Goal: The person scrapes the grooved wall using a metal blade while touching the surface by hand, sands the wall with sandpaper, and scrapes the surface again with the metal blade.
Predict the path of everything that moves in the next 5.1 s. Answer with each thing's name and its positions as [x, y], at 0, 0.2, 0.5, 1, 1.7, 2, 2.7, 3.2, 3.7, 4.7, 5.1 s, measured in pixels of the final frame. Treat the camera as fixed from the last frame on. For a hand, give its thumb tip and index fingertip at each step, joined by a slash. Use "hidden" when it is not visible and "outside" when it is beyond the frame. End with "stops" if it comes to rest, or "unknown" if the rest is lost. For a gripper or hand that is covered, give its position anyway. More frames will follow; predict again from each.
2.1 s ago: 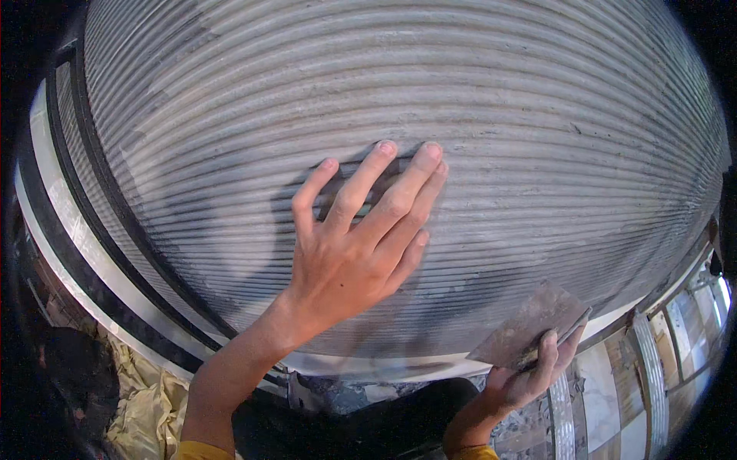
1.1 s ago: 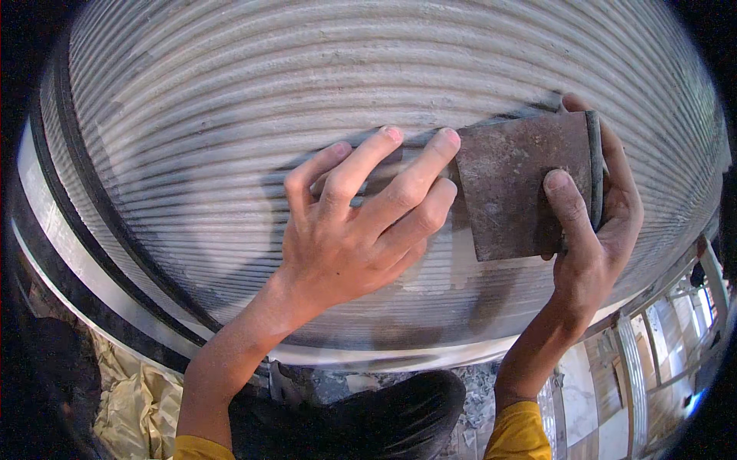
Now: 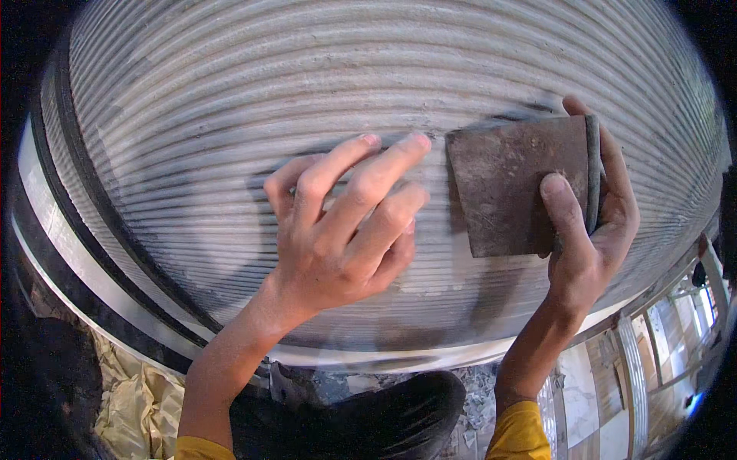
square metal scraper blade: [523, 186] [516, 180] [525, 198] [531, 188] [543, 187] [551, 193] [579, 194] [561, 179] [555, 181] [540, 183] [548, 182]
left hand: [403, 216]/[407, 199] [407, 212]/[412, 196] [402, 235]/[400, 228] [406, 218]/[414, 210] [404, 218]/[413, 206] [408, 218]/[418, 206] [425, 217]/[446, 201] [424, 219]/[448, 202] [424, 217]/[452, 198] [424, 216]/[437, 200] [425, 219]/[435, 204]
right hand: [551, 185]/[578, 113] [541, 176]/[564, 101] [553, 191]/[572, 114] [571, 180]/[591, 111] [570, 170]/[585, 103] [592, 174]/[601, 114] [608, 189]/[622, 130] [588, 176]/[608, 117] [580, 177]/[605, 122] [571, 175]/[584, 107] [581, 175]/[593, 107]

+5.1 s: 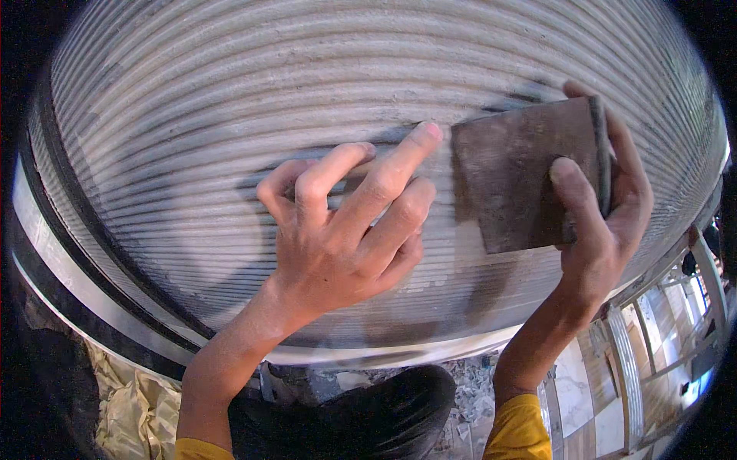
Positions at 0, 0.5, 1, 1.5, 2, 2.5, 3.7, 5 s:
square metal scraper blade: [531, 175] [543, 167] [542, 162] [542, 165] [528, 159] [542, 165] [568, 173] [539, 143]
right hand: [565, 167]/[578, 97] [576, 149]/[583, 76] [571, 147]/[578, 73] [565, 142]/[581, 80] [549, 144]/[567, 77] [571, 159]/[584, 90] [594, 165]/[614, 123] [584, 117]/[596, 66]

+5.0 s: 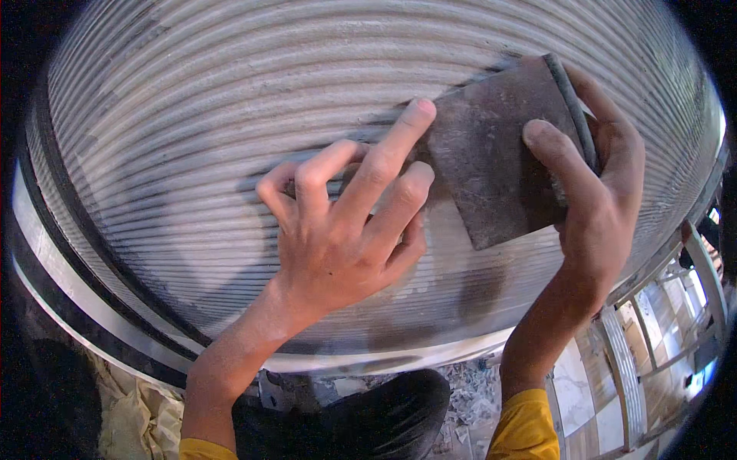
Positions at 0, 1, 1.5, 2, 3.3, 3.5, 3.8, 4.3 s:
square metal scraper blade: [509, 152] [513, 171] [585, 221] [543, 220] [517, 198] [503, 193] [499, 191] [531, 186]
left hand: [398, 211]/[411, 187] [400, 217]/[427, 186] [435, 268]/[489, 215] [405, 232]/[440, 181] [390, 234]/[419, 193] [388, 233]/[415, 193] [387, 234]/[412, 192] [395, 232]/[416, 193]
right hand: [549, 124]/[569, 70] [539, 162]/[569, 126] [604, 228]/[621, 201] [578, 220]/[596, 192] [537, 178]/[556, 139] [534, 178]/[551, 136] [526, 175]/[546, 132] [552, 170]/[571, 128]

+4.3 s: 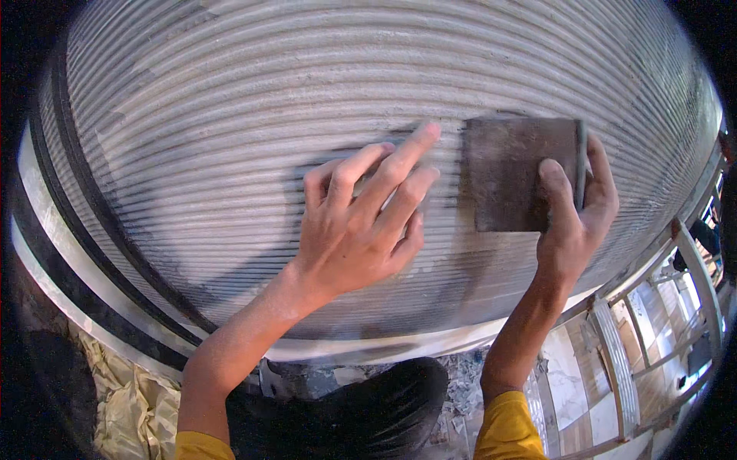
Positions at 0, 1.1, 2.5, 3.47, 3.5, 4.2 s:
square metal scraper blade: [525, 175] [545, 169] [541, 156] [553, 283] [546, 287] [547, 171]
left hand: [406, 213]/[427, 178] [413, 206]/[432, 175] [423, 196]/[436, 164] [455, 216]/[483, 176] [459, 222]/[489, 180] [416, 161]/[470, 122]
right hand: [543, 161]/[560, 127] [565, 151]/[577, 117] [562, 132]/[575, 97] [573, 274]/[576, 233] [567, 278]/[569, 241] [572, 160]/[581, 141]

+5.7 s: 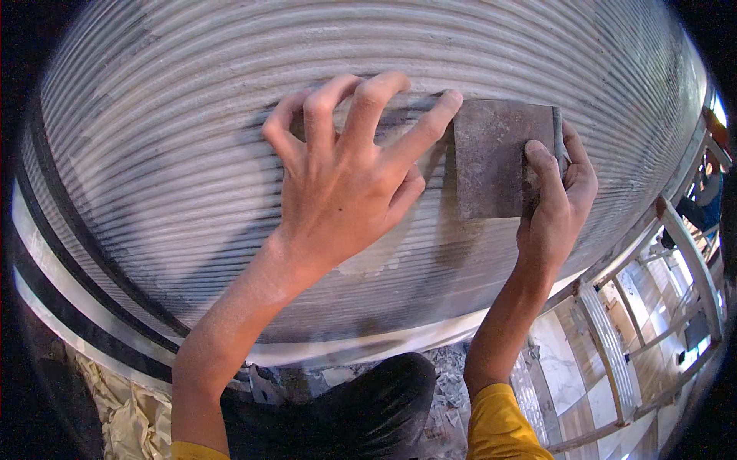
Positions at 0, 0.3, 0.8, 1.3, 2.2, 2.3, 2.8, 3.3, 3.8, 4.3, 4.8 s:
square metal scraper blade: [507, 159] [501, 157] [493, 151] [485, 137] [490, 140] [485, 137] [479, 133] [462, 115] [526, 181] [487, 374] [321, 398]
left hand: [389, 157]/[451, 112] [393, 161]/[450, 118] [389, 158]/[402, 104] [386, 159]/[412, 105] [390, 161]/[400, 96] [390, 161]/[397, 95] [389, 162]/[398, 96] [387, 161]/[398, 100] [404, 191]/[437, 127] [433, 295]/[428, 271] [289, 391]/[289, 389]
right hand: [536, 142]/[540, 119] [528, 146]/[534, 122] [526, 131]/[537, 102] [513, 113]/[521, 82] [513, 121]/[529, 92] [511, 120]/[531, 91] [511, 121]/[529, 84] [487, 94]/[495, 53] [565, 198]/[569, 158] [503, 370]/[515, 351] [330, 400]/[330, 378]

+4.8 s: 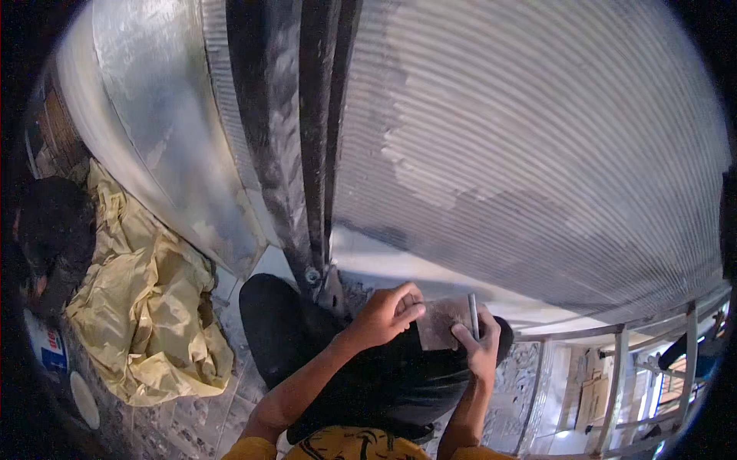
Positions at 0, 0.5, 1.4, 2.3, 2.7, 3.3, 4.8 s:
square metal scraper blade: [446, 323] [423, 299] [449, 207] [442, 203] [444, 209] [441, 210] [423, 301]
left hand: [425, 306]/[421, 304] [412, 174]/[385, 161] [405, 173]/[381, 164] [404, 173]/[379, 163] [405, 174]/[379, 164] [403, 172]/[378, 164] [375, 166]/[365, 170]
right hand: [458, 327]/[466, 306] [426, 305]/[436, 290] [454, 214]/[481, 204] [446, 211]/[472, 202] [449, 215]/[472, 208] [441, 218]/[466, 206] [428, 302]/[441, 296]

